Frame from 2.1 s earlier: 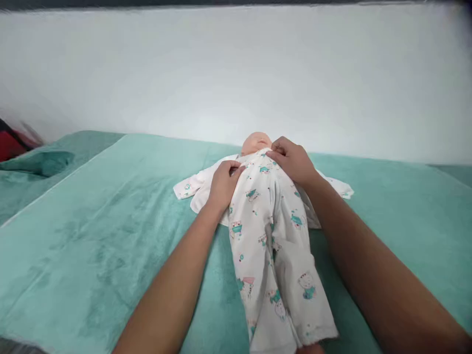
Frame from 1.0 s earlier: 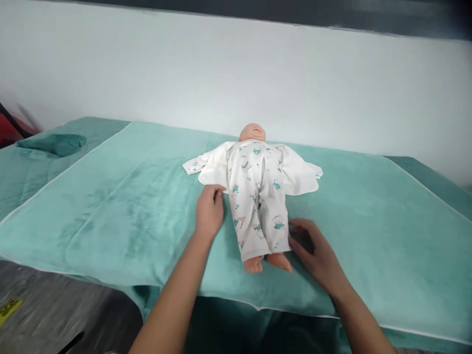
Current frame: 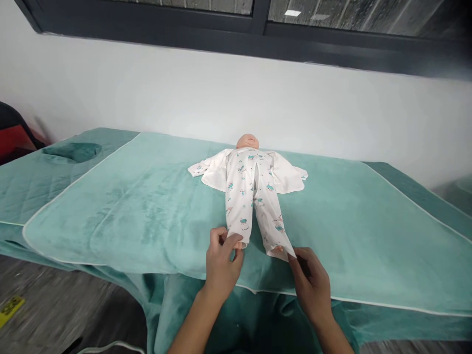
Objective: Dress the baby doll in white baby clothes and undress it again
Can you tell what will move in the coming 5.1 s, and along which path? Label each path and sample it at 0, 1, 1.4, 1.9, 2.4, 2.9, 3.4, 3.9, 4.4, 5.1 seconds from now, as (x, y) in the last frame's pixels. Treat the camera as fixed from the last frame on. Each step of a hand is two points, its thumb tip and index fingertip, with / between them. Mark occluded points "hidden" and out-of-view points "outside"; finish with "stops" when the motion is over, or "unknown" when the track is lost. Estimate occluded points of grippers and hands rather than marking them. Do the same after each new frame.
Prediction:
white printed baby shirt: (279, 171) (279, 171) (250, 168) (251, 169) (249, 169) (246, 169) (252, 161) (248, 170) (246, 174) (248, 175)
left hand: (233, 246)/(241, 240) (224, 200)/(229, 195) (227, 191)/(230, 190) (219, 190)/(223, 192) (208, 182)/(207, 177) (210, 180)/(210, 182) (244, 158)/(245, 168) (236, 149)/(240, 149) (241, 146)/(246, 148) (247, 140)/(249, 143)
right hand: (291, 259)/(288, 259) (277, 201)/(270, 194) (269, 197)/(270, 199) (282, 195)/(277, 196) (285, 165)/(282, 168) (245, 152)/(246, 157) unknown

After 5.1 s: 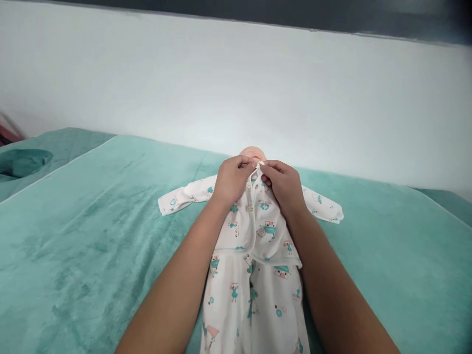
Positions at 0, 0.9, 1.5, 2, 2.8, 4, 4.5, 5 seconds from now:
white printed baby shirt: (253, 218) (254, 220) (255, 218) (250, 218) (250, 220) (255, 224) (269, 235) (269, 236)
left hand: (256, 164)/(259, 169) (256, 168)/(252, 162) (248, 169)/(249, 167) (247, 191)/(250, 194) (259, 196)/(253, 195) (231, 271)/(236, 263) (220, 281)/(231, 270) (232, 294)/(231, 293)
right hand: (261, 167)/(260, 169) (250, 179)/(252, 163) (263, 170)/(262, 170) (257, 201)/(260, 205) (254, 204)/(254, 196) (267, 286)/(281, 275) (316, 288)/(309, 286) (307, 290)/(300, 282)

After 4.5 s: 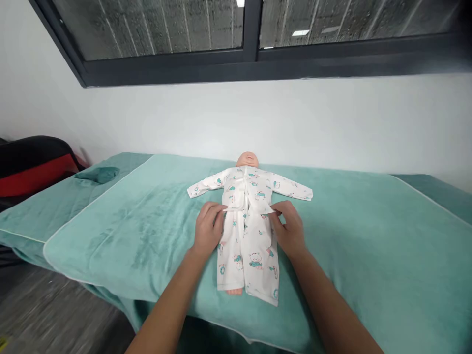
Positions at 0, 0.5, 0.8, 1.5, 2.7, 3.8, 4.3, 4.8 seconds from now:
left hand: (223, 213)/(229, 210) (230, 220)/(229, 220) (229, 219)/(231, 212) (219, 211)/(221, 215) (215, 217)/(221, 212) (234, 187)/(234, 189) (241, 191)/(243, 193) (242, 191)/(246, 192)
right hand: (272, 214)/(269, 213) (269, 217)/(266, 214) (265, 218)/(266, 223) (271, 215)/(270, 220) (274, 209)/(272, 206) (246, 201)/(249, 204) (251, 191)/(253, 197) (247, 191)/(248, 199)

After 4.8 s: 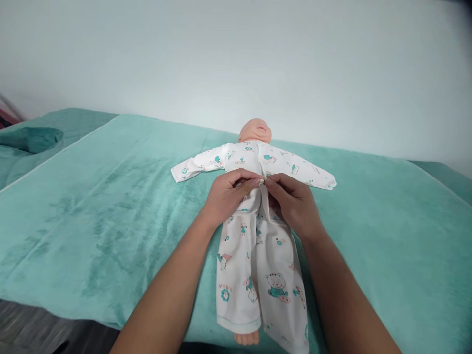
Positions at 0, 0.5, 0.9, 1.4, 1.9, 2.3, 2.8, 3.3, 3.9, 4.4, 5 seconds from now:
white printed baby shirt: (256, 173) (256, 174) (256, 173) (256, 174) (256, 173) (256, 175) (258, 179) (259, 181) (261, 188) stops
white printed baby pants: (259, 272) (259, 272) (259, 272) (259, 272) (259, 272) (259, 272) (259, 272) (259, 272) (259, 272) (254, 258) (252, 260)
left hand: (260, 182)/(264, 183) (259, 180)/(261, 182) (261, 184)/(258, 183) (253, 186)/(256, 177) (252, 185)/(254, 178) (253, 186)/(256, 181) (233, 195)/(244, 194) (221, 221)/(223, 218) (209, 224)/(213, 223) (239, 347)/(245, 318) (217, 345)/(227, 333)
right hand: (267, 182)/(265, 194) (263, 187)/(261, 185) (258, 191)/(262, 187) (258, 192)/(261, 187) (257, 189)/(261, 188) (264, 184)/(264, 187) (287, 197)/(285, 182) (292, 243)/(288, 218) (302, 275)/(300, 247) (267, 339)/(257, 321) outside

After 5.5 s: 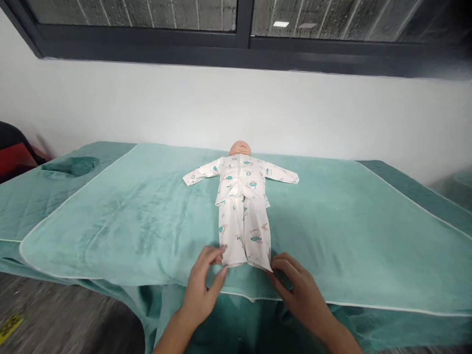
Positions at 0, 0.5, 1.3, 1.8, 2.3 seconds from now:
white printed baby shirt: (242, 177) (241, 175) (242, 165) stops
left hand: (224, 265)/(228, 250) (232, 191)/(227, 180) (199, 174)/(188, 168) (183, 168)/(187, 163) (188, 169)/(190, 160)
right hand: (274, 276)/(272, 277) (260, 178)/(258, 182) (283, 170)/(288, 169) unknown

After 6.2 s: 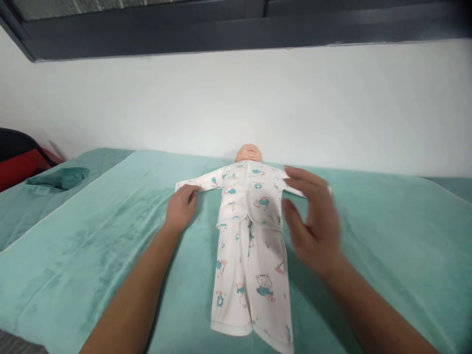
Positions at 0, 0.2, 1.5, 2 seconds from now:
left hand: (194, 194)/(201, 190) (194, 194)/(201, 191) (208, 241)/(220, 234) outside/(217, 329)
right hand: (275, 205)/(272, 179) (259, 210)/(252, 193) (267, 249)/(274, 219) (251, 345)/(246, 335)

